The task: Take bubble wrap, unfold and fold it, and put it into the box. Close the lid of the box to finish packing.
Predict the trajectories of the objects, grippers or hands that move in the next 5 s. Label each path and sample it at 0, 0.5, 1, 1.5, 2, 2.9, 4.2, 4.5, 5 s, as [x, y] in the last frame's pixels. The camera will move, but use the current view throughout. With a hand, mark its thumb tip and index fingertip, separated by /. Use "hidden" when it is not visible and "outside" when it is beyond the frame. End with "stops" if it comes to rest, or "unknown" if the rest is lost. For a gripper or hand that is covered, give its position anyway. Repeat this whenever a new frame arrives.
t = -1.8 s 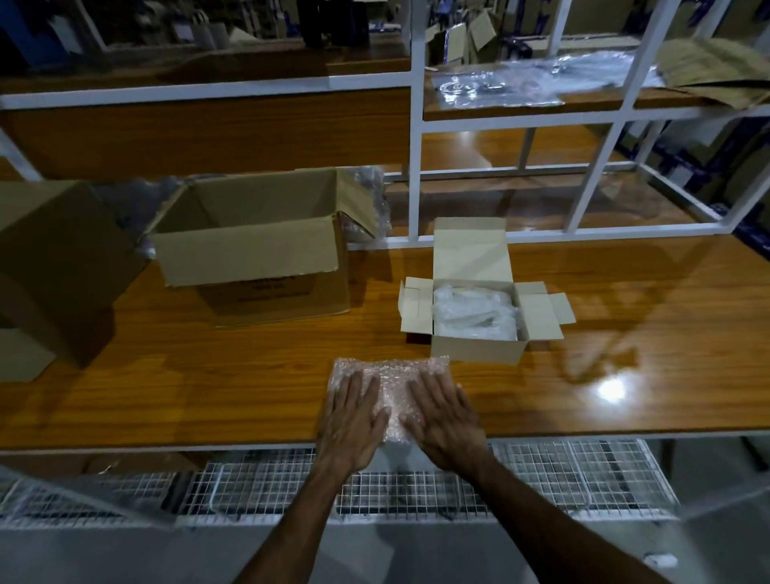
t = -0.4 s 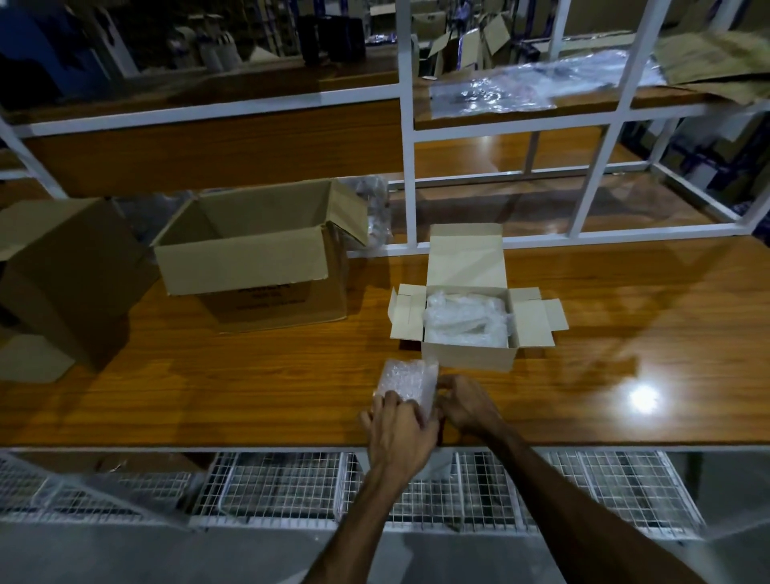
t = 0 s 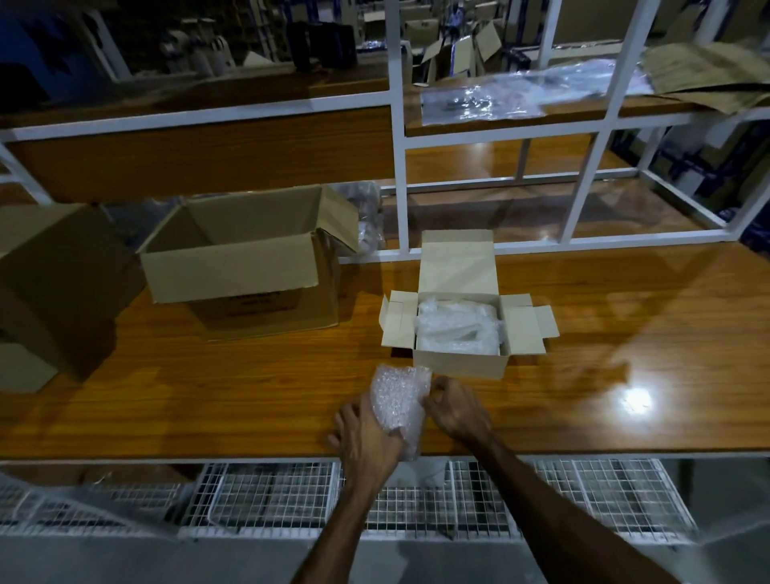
clear bubble wrap sheet: [399, 407] [400, 397] [442, 321] [457, 331] [457, 330] [456, 330] [461, 321] stops
left hand: [402, 432]/[370, 389] [406, 416]/[397, 397] [425, 325]/[402, 296] [449, 339]/[452, 303] [448, 343]/[455, 299] [431, 334]/[449, 297] [493, 340]/[493, 313] [500, 335]/[490, 309] [393, 305]/[385, 307]
right hand: [417, 394]/[421, 391] [414, 389]/[424, 370] [454, 314]/[478, 303] [468, 318]/[471, 297] [461, 345]/[467, 305] [474, 346]/[466, 307] [540, 314]/[551, 316] [540, 294]/[528, 301] [536, 289]/[518, 303]

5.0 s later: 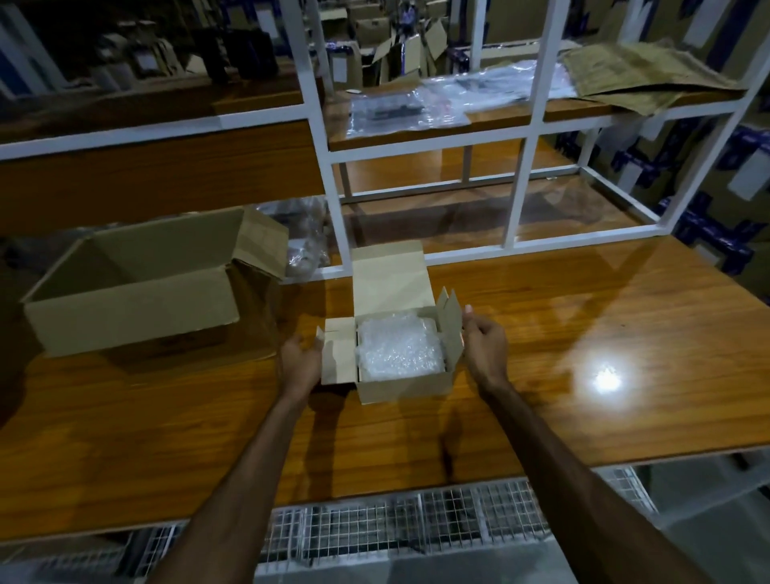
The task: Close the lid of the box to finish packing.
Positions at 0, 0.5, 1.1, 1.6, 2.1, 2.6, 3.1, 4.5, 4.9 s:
left hand: [324, 335]/[317, 337] [338, 336]/[337, 337] [383, 347]/[378, 349] [379, 345]/[371, 337] [381, 343]/[375, 341] [380, 340]/[364, 320] [371, 349]/[344, 314] [377, 380]/[372, 354] [365, 403]/[375, 366]
right hand: [466, 310]/[450, 324] [459, 321]/[455, 323] [440, 333]/[429, 319] [414, 338]/[416, 331] [416, 341]/[418, 334] [412, 341]/[424, 287] [416, 330]/[430, 292] [441, 366]/[435, 340] [435, 359]/[434, 345]

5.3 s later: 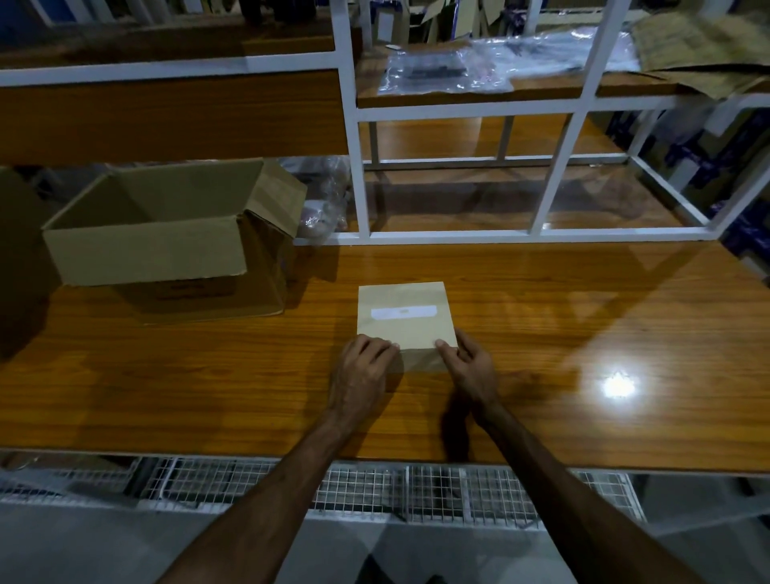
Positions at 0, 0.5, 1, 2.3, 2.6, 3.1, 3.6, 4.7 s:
small beige cardboard box: [405, 328] [406, 327] [406, 326] [401, 321] [395, 314] [390, 282] [390, 269] [373, 197]
left hand: [385, 364]/[391, 346] [397, 361]/[398, 348] [394, 362]/[397, 348] [376, 330]/[369, 317] [368, 321]/[354, 305] [341, 294]/[331, 282] [338, 276]/[327, 261] [269, 185]/[304, 192]
right hand: [439, 345]/[442, 330] [438, 342]/[440, 327] [440, 347]/[441, 326] [433, 326]/[450, 306] [431, 324]/[442, 302] [436, 289]/[456, 269] [434, 279]/[458, 261] [387, 228]/[424, 179]

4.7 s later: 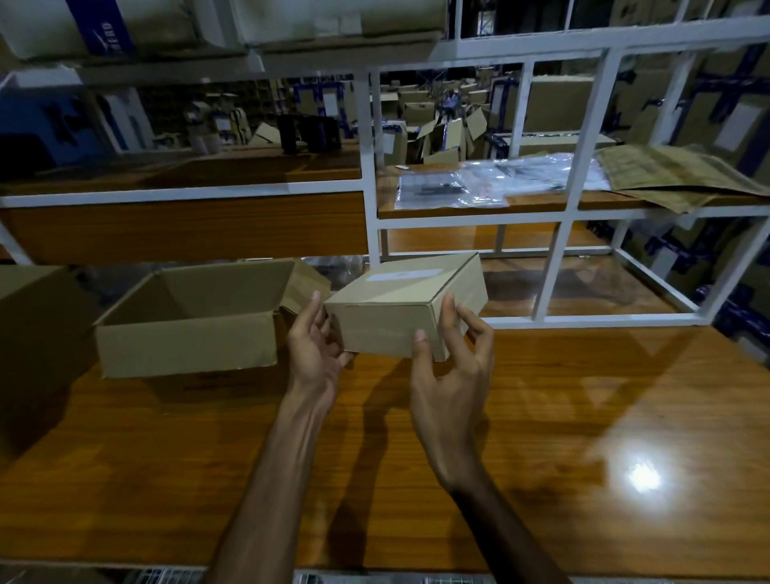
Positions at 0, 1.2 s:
small beige cardboard box: [407, 303] [428, 351]
left hand: [318, 294]/[343, 296] [378, 345]/[394, 336]
right hand: [422, 332]/[452, 291] [473, 352]/[484, 355]

